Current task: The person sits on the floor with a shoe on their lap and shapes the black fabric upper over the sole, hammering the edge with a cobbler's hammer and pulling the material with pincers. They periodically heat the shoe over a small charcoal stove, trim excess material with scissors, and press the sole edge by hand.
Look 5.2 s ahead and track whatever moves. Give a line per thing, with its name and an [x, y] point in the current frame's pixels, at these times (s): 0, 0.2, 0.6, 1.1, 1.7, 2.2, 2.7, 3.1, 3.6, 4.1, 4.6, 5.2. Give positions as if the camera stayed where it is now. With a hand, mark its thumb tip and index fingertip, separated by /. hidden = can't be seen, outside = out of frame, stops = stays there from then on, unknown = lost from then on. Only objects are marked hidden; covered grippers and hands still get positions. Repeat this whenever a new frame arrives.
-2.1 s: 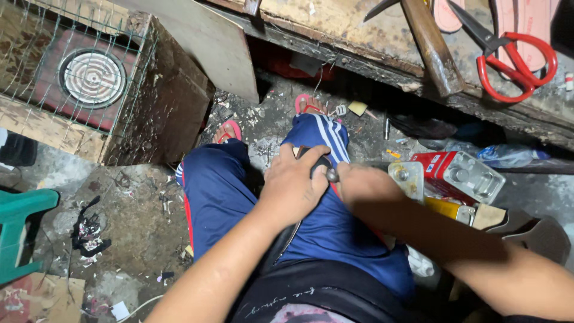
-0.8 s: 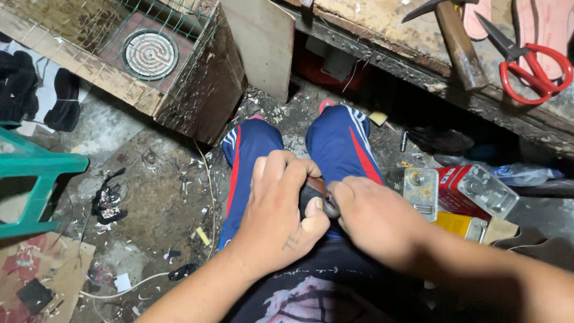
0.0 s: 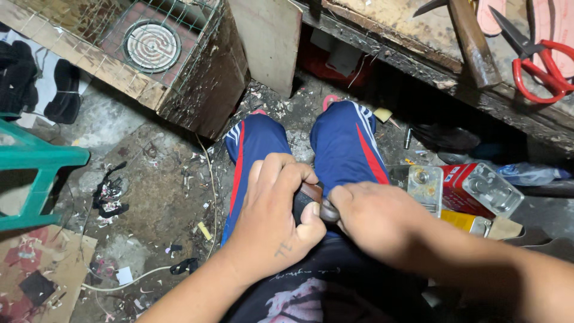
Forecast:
black shoe on a wooden last: [305, 200] [307, 201] [301, 200] [297, 197] [296, 183] [338, 148] [298, 147] [300, 152] [296, 147] stops
metal pincers with grey handles: [331, 213] [336, 205] [331, 214] [327, 212] [339, 213] [380, 222] stops
wooden-handled cobbler's hammer: [470, 34] [470, 34] [470, 34] [470, 34] [470, 34] [471, 29] [484, 31] [392, 149] [454, 160] [371, 164] [403, 153] [450, 156]
left hand: [311, 211]/[310, 177] [314, 213]/[310, 177] [311, 210]/[302, 176] [305, 208]/[299, 172] [305, 187]/[305, 164] [337, 176]/[343, 114] [336, 167]/[335, 124] [331, 160]/[333, 124] [327, 163]/[325, 125] [329, 161]/[324, 122] [330, 159]/[328, 121] [334, 161]/[325, 126]
right hand: [345, 219]/[346, 210] [336, 226]/[330, 208] [326, 231]/[329, 214] [327, 232]/[339, 216] [342, 226]/[341, 207] [433, 84]/[464, 52] [461, 66]/[479, 48] [398, 184]/[398, 147] [412, 189]/[418, 152] [371, 188]/[395, 175] [405, 175]/[406, 148] [408, 169]/[407, 153]

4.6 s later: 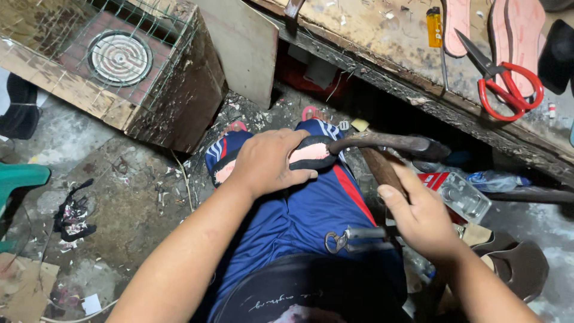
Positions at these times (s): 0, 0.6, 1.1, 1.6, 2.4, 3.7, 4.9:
black shoe on a wooden last: [278, 160] [276, 162] [275, 162] [275, 164] [298, 166] [265, 191] [270, 226]
wooden-handled cobbler's hammer: [382, 170] [425, 180] [370, 181] [398, 182] [453, 250] [395, 205] [327, 189]
left hand: [311, 177]/[307, 138] [315, 178]/[305, 143] [314, 177]/[305, 141] [314, 181]/[299, 135] [309, 189]/[295, 137] [279, 215]/[255, 157] [249, 183]/[274, 166]
right hand: [385, 191]/[385, 164] [388, 190]/[387, 173] [363, 199]/[386, 186] [372, 198]/[379, 178] [415, 224]/[427, 192] [387, 206]/[380, 191] [340, 199]/[328, 157]

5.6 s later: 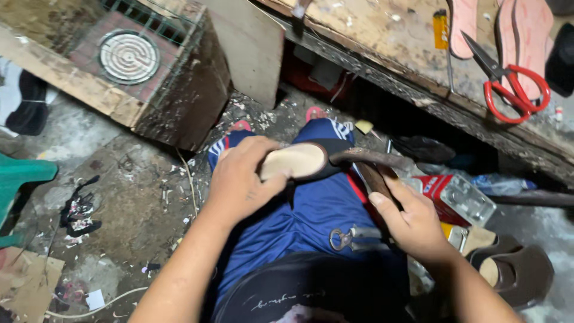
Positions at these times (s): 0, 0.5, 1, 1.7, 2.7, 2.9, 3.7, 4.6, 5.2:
black shoe on a wooden last: [291, 163] [297, 169] [290, 162] [293, 162] [293, 155] [289, 151] [297, 166] [295, 167] [296, 174]
wooden-handled cobbler's hammer: [374, 182] [356, 148] [367, 186] [377, 174] [389, 183] [370, 181] [366, 161] [368, 180] [363, 167]
left hand: [279, 177]/[271, 152] [283, 190]/[297, 147] [282, 177]/[298, 148] [283, 182]/[295, 146] [294, 165]/[272, 150] [292, 157]/[272, 142] [292, 189]/[287, 146] [291, 188]/[279, 143] [292, 196]/[294, 144]
right hand: [376, 198]/[381, 172] [357, 166]/[358, 132] [362, 197]/[365, 183] [374, 188]/[378, 160] [377, 192]/[383, 165] [358, 193]/[364, 167] [363, 177]/[369, 152] [364, 197]/[369, 172] [365, 192]/[365, 162]

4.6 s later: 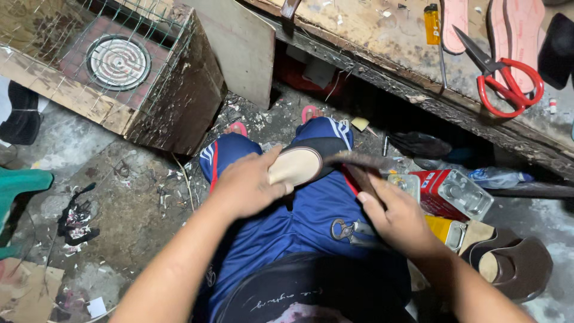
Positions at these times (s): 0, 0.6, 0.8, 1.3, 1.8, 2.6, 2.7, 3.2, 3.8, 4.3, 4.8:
black shoe on a wooden last: [291, 169] [291, 176] [290, 174] [293, 170] [285, 157] [287, 150] [288, 150] [293, 164] [287, 155] [289, 151] [215, 184]
wooden-handled cobbler's hammer: [364, 179] [369, 159] [365, 153] [399, 164] [416, 161] [392, 155] [401, 152] [391, 164] [388, 170] [423, 115] [411, 54]
left hand: [287, 190]/[274, 144] [289, 198]/[288, 146] [285, 200]/[285, 150] [283, 203]/[286, 151] [282, 162]/[274, 127] [288, 173]/[289, 126] [288, 171]/[291, 126] [291, 189]/[298, 144] [302, 186]/[292, 124] [291, 176]/[286, 117] [169, 176]/[206, 152]
right hand: [361, 197]/[365, 171] [361, 192]/[360, 162] [359, 186]/[362, 155] [390, 181]/[392, 150] [400, 179]/[409, 144] [384, 173]/[392, 141] [389, 166]/[391, 137] [379, 194]/[383, 162] [375, 194]/[380, 177] [406, 137]/[428, 107] [411, 73]/[427, 48]

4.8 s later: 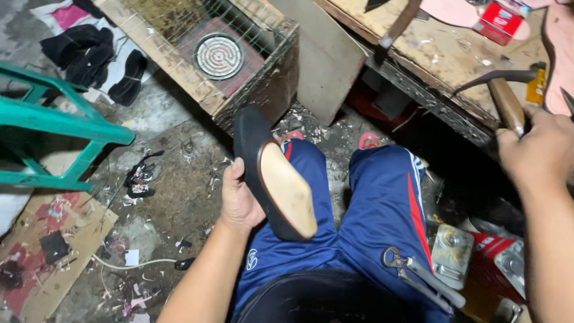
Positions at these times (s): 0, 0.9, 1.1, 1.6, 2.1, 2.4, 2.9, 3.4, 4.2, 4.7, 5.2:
black shoe on a wooden last: [274, 179] [212, 204] hidden [193, 253] [202, 235] [208, 211] [258, 190] [276, 235] [292, 198] [294, 191] [336, 184]
metal pincers with grey handles: [420, 277] [432, 290] [366, 255] [314, 257] [315, 245] [314, 233] [475, 56] [491, 65] stops
wooden-handled cobbler's hammer: [508, 106] [515, 116] stops
black and brown leather strap: [403, 22] [403, 22] [403, 22] [403, 22] [403, 22] [403, 22] [403, 22] [403, 22] outside outside [316, 192]
left hand: [239, 161]/[274, 149] [240, 160]/[247, 132] [244, 177]/[263, 136] [279, 207]/[302, 178] [280, 195]/[306, 176] [262, 170]/[287, 156] [248, 179]/[255, 155] [225, 166]/[258, 161] [294, 169]/[288, 163] [296, 167]/[284, 151] [294, 158]/[302, 164]
right hand: [496, 126]/[522, 105] [407, 302]/[401, 265] [356, 275]/[344, 253] [311, 261]/[293, 250] [302, 249]/[301, 249] [303, 243]/[302, 239] [458, 73]/[480, 43] [324, 227]/[292, 220] [363, 57]/[376, 29] [429, 29]/[443, 15] [362, 227]/[361, 217]

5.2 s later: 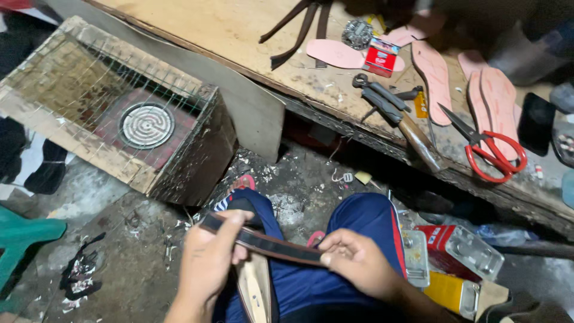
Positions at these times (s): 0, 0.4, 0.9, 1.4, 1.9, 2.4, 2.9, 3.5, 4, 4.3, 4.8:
red-handled scissors: [480, 142] [480, 142] [477, 140] [440, 183] [339, 264] [341, 247] [367, 214] [318, 251] [324, 251] [456, 146] hidden
black and brown leather strap: [267, 246] [355, 245] [355, 279] [303, 270] [284, 294] [273, 291] [180, 274] [160, 300] [171, 289] [99, 240] [112, 259]
left hand: [240, 215]/[251, 217] [339, 280]/[350, 249] [267, 256]/[283, 244] [283, 234]/[291, 232] [302, 245]/[308, 251] [308, 244]/[309, 250] [271, 217]/[278, 217] [266, 222]/[263, 223] [262, 226]/[258, 226] [145, 225]/[133, 211] [127, 223]/[133, 218]
right hand: [325, 260]/[322, 250] [350, 304]/[352, 281] [482, 158]/[498, 137] [417, 210]/[422, 187] [344, 299]/[336, 269] [319, 286]/[328, 251] [341, 248]/[349, 211] [315, 280]/[308, 251] [322, 272]/[323, 256] [446, 164]/[455, 147] [417, 168]/[419, 125]

